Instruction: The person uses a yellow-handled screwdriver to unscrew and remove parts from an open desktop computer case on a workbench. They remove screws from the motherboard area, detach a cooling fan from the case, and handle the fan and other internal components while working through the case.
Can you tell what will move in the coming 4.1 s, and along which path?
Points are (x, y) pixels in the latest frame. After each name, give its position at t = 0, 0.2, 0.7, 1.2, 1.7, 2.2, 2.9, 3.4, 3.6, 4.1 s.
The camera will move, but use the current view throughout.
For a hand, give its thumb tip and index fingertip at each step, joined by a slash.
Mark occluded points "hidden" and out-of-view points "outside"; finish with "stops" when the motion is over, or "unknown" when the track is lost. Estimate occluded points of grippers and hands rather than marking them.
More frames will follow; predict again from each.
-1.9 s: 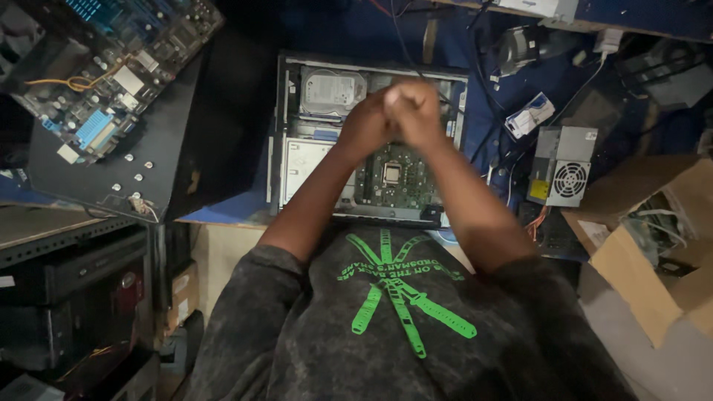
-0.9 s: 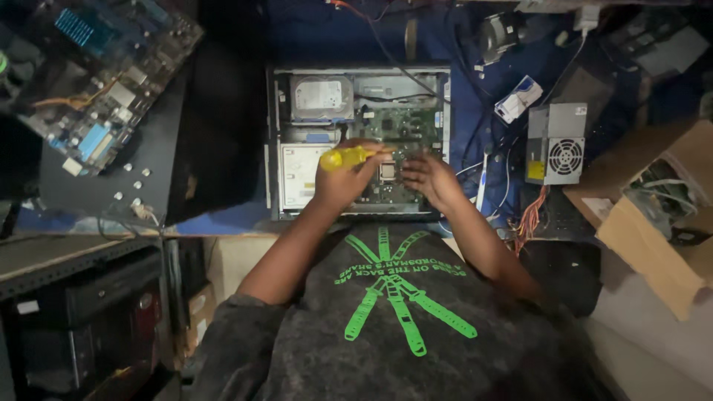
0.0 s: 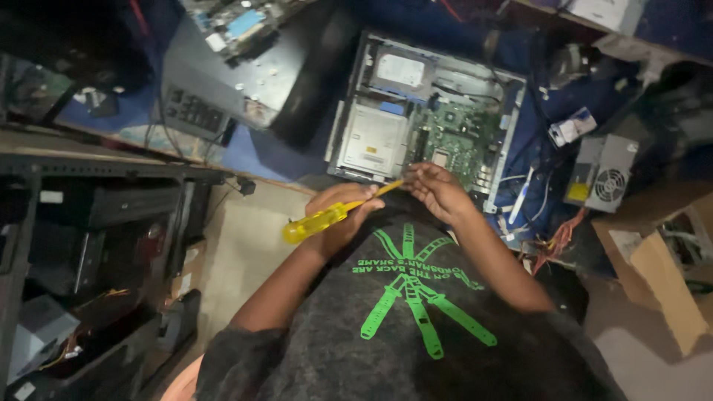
yellow-handled screwdriver: (340, 211) (286, 217) (298, 235) (341, 180) (346, 163) (353, 141) (372, 93) (350, 157) (341, 165) (344, 169)
open desktop computer case: (427, 123) (427, 123) (427, 123) (427, 123) (423, 123) (434, 105) (450, 70) (444, 83) stops
silver power supply with fan grille: (603, 173) (603, 173) (603, 173) (603, 173) (603, 173) (603, 173) (603, 173) (603, 173) (606, 162) (602, 194)
small silver screw: (407, 178) (382, 152) (291, 56) stops
left hand: (380, 203)/(369, 196) (333, 203)/(319, 199) (330, 223)/(320, 219) (335, 191)/(335, 181) (346, 186)/(336, 165) (352, 159)/(345, 144) (373, 117)/(362, 104) (352, 167)/(343, 165) (345, 179)/(335, 177) (350, 183)/(343, 178)
right hand: (420, 171)/(413, 166) (413, 142)/(410, 145) (287, 55)/(289, 48) (406, 86)/(407, 80) (445, 214)/(459, 200) (450, 193)/(464, 182) (463, 157)/(477, 151) (552, 164)/(615, 170) (576, 173)/(654, 184) (574, 203)/(620, 212)

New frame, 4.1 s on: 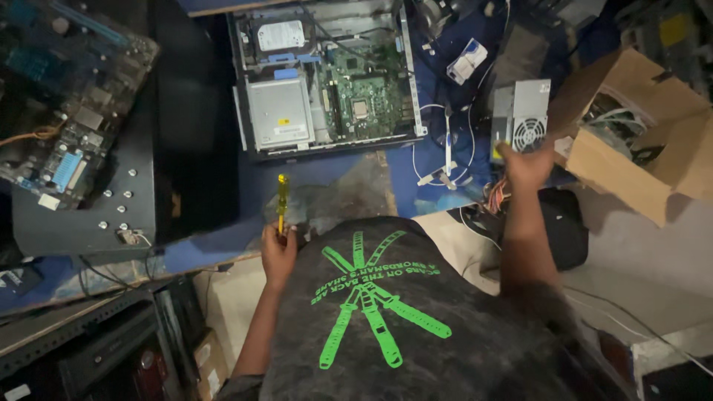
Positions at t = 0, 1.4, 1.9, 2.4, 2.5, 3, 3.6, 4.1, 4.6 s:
yellow-handled screwdriver: (281, 217) (324, 199) (315, 201) (314, 194) (321, 199) (345, 175) (349, 178) stops
silver power supply with fan grille: (520, 118) (356, 203) (356, 203) (355, 203) (356, 203) (353, 207) (355, 199) (354, 193) (354, 191)
left hand: (294, 227)/(285, 225) (331, 216)/(321, 207) (332, 217)/(314, 209) (331, 219)/(311, 212) (331, 218)/(316, 204) (353, 183)/(347, 173) (353, 185)/(351, 180) (353, 186)/(347, 180) (353, 187)/(345, 184)
right hand: (500, 141)/(543, 127) outside/(328, 397) unknown

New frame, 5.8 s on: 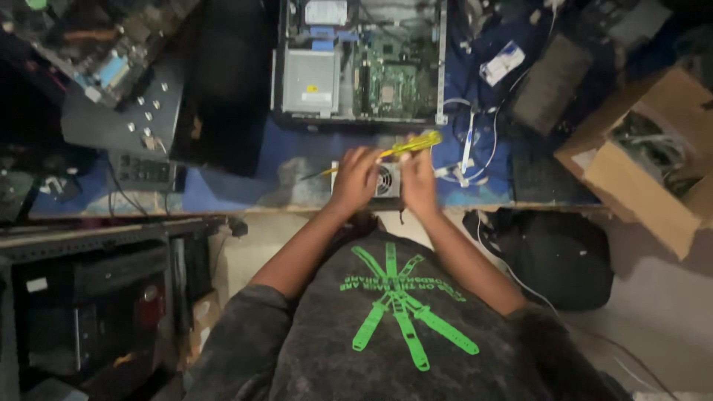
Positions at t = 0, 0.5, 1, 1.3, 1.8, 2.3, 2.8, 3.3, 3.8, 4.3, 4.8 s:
yellow-handled screwdriver: (390, 151) (420, 170) (411, 172) (409, 175) (411, 182) (419, 180) (409, 186) (401, 190) (400, 205) (408, 197) (415, 199)
left hand: (376, 165)/(380, 150) (404, 188)/(409, 174) (400, 191)/(404, 179) (398, 192)/(400, 182) (393, 199)/(394, 181) (357, 194)/(352, 164) (359, 199)/(352, 168) (393, 210)/(398, 194) (397, 208)/(398, 198) (394, 202)/(393, 189) (397, 203)/(398, 189)
right hand: (405, 152)/(411, 134) (413, 182)/(420, 161) (404, 185)/(410, 165) (403, 189)/(407, 168) (416, 186)/(398, 179) (432, 177)/(413, 181) (420, 176)/(411, 197) (398, 173)/(398, 187) (403, 203)/(415, 217) (398, 193)/(400, 201) (398, 205)/(401, 199)

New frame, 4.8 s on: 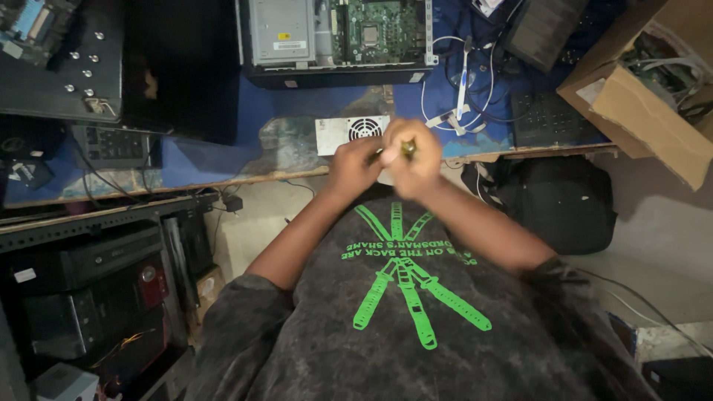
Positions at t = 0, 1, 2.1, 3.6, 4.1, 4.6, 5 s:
yellow-handled screwdriver: (405, 148) (401, 136) (398, 144) (357, 154) (336, 158) (255, 170) (219, 177)
small silver screw: hidden hidden hidden hidden (377, 149) (280, 112) (141, 60)
left hand: (387, 156)/(388, 140) (386, 154)/(393, 142) (385, 152)/(378, 139) (378, 154)/(367, 149) (362, 155)/(355, 148) (286, 164)/(273, 158) (246, 175)/(233, 170)
right hand: (385, 152)/(389, 148) (411, 120)/(390, 143) (393, 159)/(395, 141) (393, 161)/(392, 141) (376, 154)/(375, 144) (323, 107)/(319, 100) (156, 62)/(146, 51)

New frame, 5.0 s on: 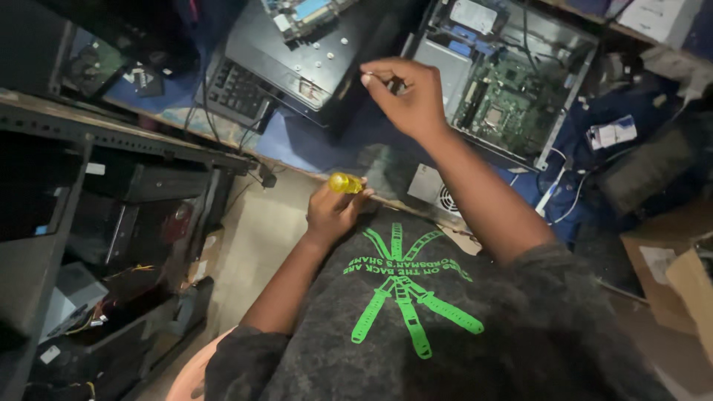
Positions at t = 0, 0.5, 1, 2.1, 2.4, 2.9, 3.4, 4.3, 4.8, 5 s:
yellow-handled screwdriver: (348, 184) (334, 175) (340, 166) (472, 168) (493, 169) (532, 182) (532, 193) (530, 207) (532, 199) (515, 191)
small silver screw: (363, 74) (342, 52) stops
left hand: (369, 193)/(364, 184) (353, 187)/(347, 177) (361, 183)/(354, 173) (484, 189)/(485, 181) (500, 187)/(501, 176) (500, 188)/(510, 179) (501, 193)/(512, 185) (504, 207)/(513, 194) (498, 196)/(507, 186) (483, 200)/(490, 184)
right hand: (369, 78)/(368, 68) (345, 57)/(342, 46) (367, 54)/(364, 47) outside (629, 398)/outside (546, 193)/(573, 176) (543, 200)/(561, 180) (545, 217)/(561, 195) (551, 211)/(560, 191) (555, 194)/(541, 192)

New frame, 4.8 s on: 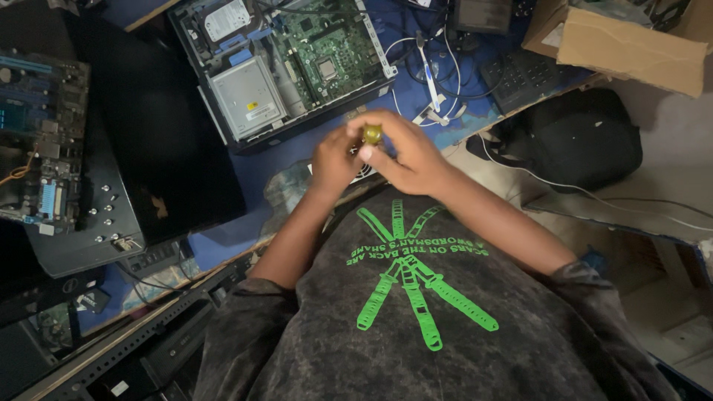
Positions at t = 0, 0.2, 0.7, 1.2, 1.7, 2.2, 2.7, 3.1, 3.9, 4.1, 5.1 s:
yellow-handled screwdriver: (372, 135) (365, 133) (370, 134) (374, 135) (379, 136) (367, 132) (369, 136) (370, 139) (368, 128) (360, 143) (332, 192)
left hand: (366, 144)/(363, 131) (368, 151)/(360, 134) (350, 173)/(347, 155) (364, 159)/(362, 143) (369, 147)/(370, 133) (367, 142)/(362, 127) (368, 147)/(365, 130) (363, 144)/(359, 132) (363, 145)/(359, 126) (372, 158)/(374, 143) (351, 172)/(344, 169)
right hand: (366, 150)/(357, 128) (365, 126)/(361, 131) (369, 123)/(371, 140) (337, 139)/(352, 148) (360, 139)/(367, 131) (345, 147)/(359, 133) (358, 123)/(365, 142) (343, 144)/(358, 135) (347, 142)/(354, 138) (351, 157)/(369, 172) (368, 155)/(360, 136)

